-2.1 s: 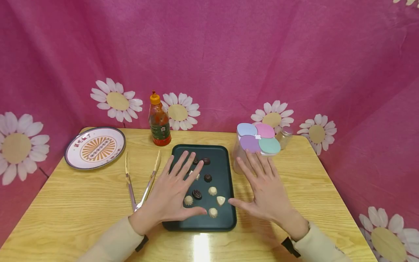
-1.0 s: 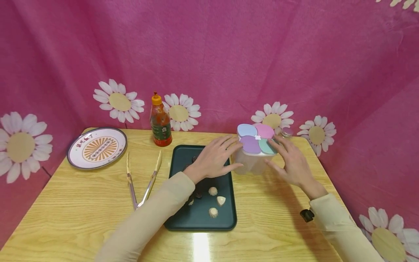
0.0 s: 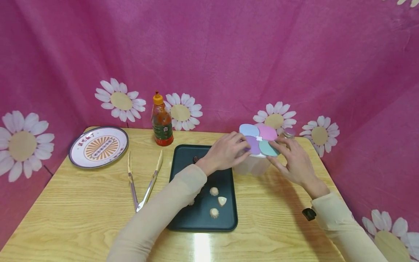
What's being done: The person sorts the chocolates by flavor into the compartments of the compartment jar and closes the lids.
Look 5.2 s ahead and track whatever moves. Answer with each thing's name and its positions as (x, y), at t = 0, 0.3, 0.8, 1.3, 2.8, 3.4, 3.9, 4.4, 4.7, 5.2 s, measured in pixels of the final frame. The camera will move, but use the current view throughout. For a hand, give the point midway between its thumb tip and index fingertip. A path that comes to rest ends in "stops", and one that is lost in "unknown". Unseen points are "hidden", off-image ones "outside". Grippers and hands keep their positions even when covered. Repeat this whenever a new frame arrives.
left hand: (251, 150) (247, 148) (246, 145) (247, 147) (256, 151) (256, 146) (257, 140) (257, 138) (256, 138) (230, 150)
right hand: (269, 149) (268, 150) (268, 155) (266, 157) (266, 153) (273, 148) (275, 142) (275, 138) stops

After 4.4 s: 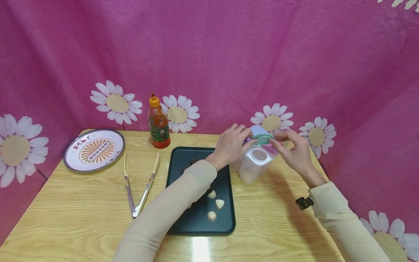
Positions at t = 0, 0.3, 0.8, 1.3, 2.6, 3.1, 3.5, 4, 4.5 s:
metal tongs with yellow tips: (138, 186) (138, 186) (138, 186) (138, 186) (138, 187) (134, 187) (133, 187) (134, 186) (137, 175)
left hand: (255, 140) (253, 140) (227, 152) (169, 173) (146, 187) (138, 187) (138, 193) (137, 189) (139, 179)

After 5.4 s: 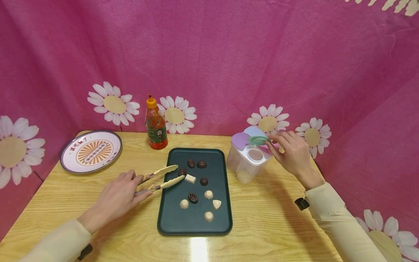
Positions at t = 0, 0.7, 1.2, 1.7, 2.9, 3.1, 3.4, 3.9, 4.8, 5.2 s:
metal tongs with yellow tips: (149, 184) (153, 182) (156, 180) (164, 171) (223, 158) (226, 158) (225, 157) (207, 156) (168, 165) (165, 167)
oval ridged dark chocolate: (183, 172) (182, 171) (184, 169) (191, 160) (256, 151) (258, 152) (257, 151) (244, 170) stops
left hand: (152, 186) (156, 183) (158, 180) (164, 173) (221, 160) (224, 159) (224, 159) (206, 159) (171, 165) (168, 168)

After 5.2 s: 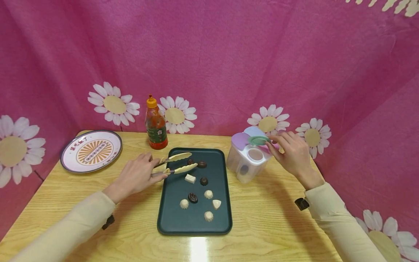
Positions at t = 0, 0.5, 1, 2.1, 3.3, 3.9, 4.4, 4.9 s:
metal tongs with yellow tips: (165, 167) (165, 169) (165, 168) (189, 151) (223, 157) (214, 157) (187, 158) (177, 164)
oval ridged dark chocolate: (191, 162) (191, 163) (191, 161) (222, 142) (256, 150) (245, 171) stops
left hand: (168, 168) (167, 170) (167, 169) (192, 154) (224, 158) (215, 159) (190, 160) (180, 165)

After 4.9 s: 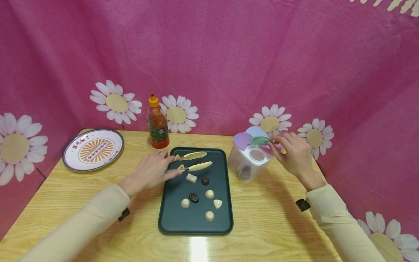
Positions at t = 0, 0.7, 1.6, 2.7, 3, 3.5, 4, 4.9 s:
metal tongs with yellow tips: (179, 164) (177, 166) (201, 160) (225, 154) (217, 155) (191, 162) (182, 175) (180, 181)
oval dark chocolate: (203, 162) (203, 163) (234, 156) (257, 152) (246, 169) (246, 169) hidden hidden
left hand: (181, 165) (179, 167) (203, 162) (224, 156) (217, 157) (193, 164) (183, 175) (181, 181)

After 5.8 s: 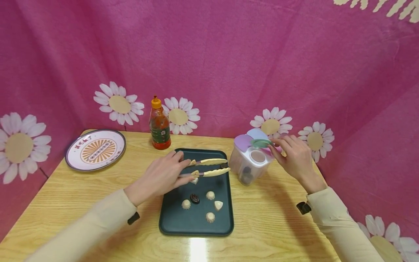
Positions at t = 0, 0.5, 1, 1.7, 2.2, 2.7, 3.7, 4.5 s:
metal tongs with yellow tips: (194, 168) (215, 159) (226, 154) (217, 158) (190, 171) (170, 185) (169, 186) (168, 187)
round dark chocolate: (225, 165) (249, 155) (258, 151) hidden hidden hidden hidden hidden
left hand: (195, 170) (215, 161) (225, 157) (218, 160) (192, 173) (173, 185) (170, 185) (169, 186)

